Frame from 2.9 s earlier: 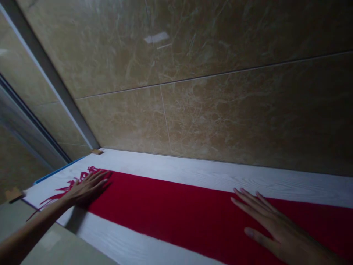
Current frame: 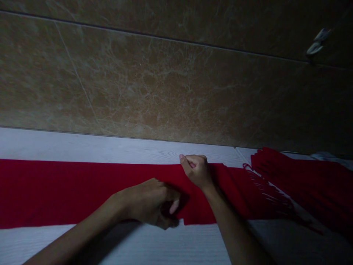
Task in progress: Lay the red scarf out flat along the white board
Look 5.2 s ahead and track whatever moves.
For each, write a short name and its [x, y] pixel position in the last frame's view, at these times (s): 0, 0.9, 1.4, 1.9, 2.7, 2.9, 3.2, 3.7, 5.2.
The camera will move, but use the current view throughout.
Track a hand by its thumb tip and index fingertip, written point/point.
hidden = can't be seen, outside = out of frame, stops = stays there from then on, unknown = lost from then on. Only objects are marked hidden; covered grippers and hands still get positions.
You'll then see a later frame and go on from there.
left hand: [172, 226]/[173, 219] [170, 224]/[174, 217] [166, 221]/[174, 220] [168, 222]/[174, 221] [174, 182]/[177, 166] [178, 191]/[175, 165] [180, 199]/[178, 168] [181, 192]/[176, 163] [181, 185]/[181, 167]
right hand: [181, 156]/[193, 170] [179, 157]/[192, 171] [178, 158]/[192, 170] [177, 158]/[191, 171] [177, 159]/[189, 171] [177, 160]/[189, 172] [176, 160]/[188, 171] [175, 161]/[187, 172] [179, 156]/[191, 168]

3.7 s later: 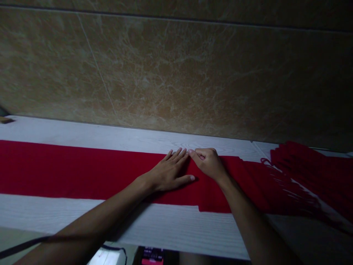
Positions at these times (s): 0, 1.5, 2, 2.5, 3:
long red fringed scarf: [134, 171] [134, 172] [112, 178] [109, 182] [109, 182]
left hand: [196, 180]/[189, 154] [195, 175]/[195, 158] [198, 188]/[196, 157] [178, 169]/[176, 153] [173, 171]/[170, 155]
right hand: [190, 151]/[202, 162] [194, 146]/[206, 159] [192, 148]/[203, 159] [193, 147]/[194, 154] [173, 175]/[176, 159]

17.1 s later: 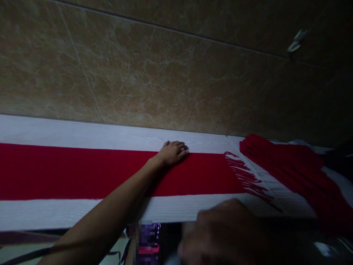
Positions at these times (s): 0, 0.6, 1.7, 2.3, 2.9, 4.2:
long red fringed scarf: [83, 174] [83, 174] [83, 174] [119, 176] stops
left hand: [188, 152]/[187, 150] [187, 154]/[187, 150] [215, 171]/[219, 175] [234, 197]/[236, 199] [238, 197]/[237, 196] [235, 197]/[236, 196]

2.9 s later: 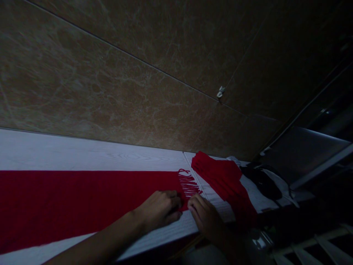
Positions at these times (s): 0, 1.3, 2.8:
long red fringed scarf: [19, 211] [17, 210] [9, 211]
left hand: [178, 214]/[178, 212] [176, 214]/[178, 212] [177, 215]/[177, 189]
right hand: [191, 206]/[188, 210] [188, 207]/[184, 211] [181, 214]/[177, 190]

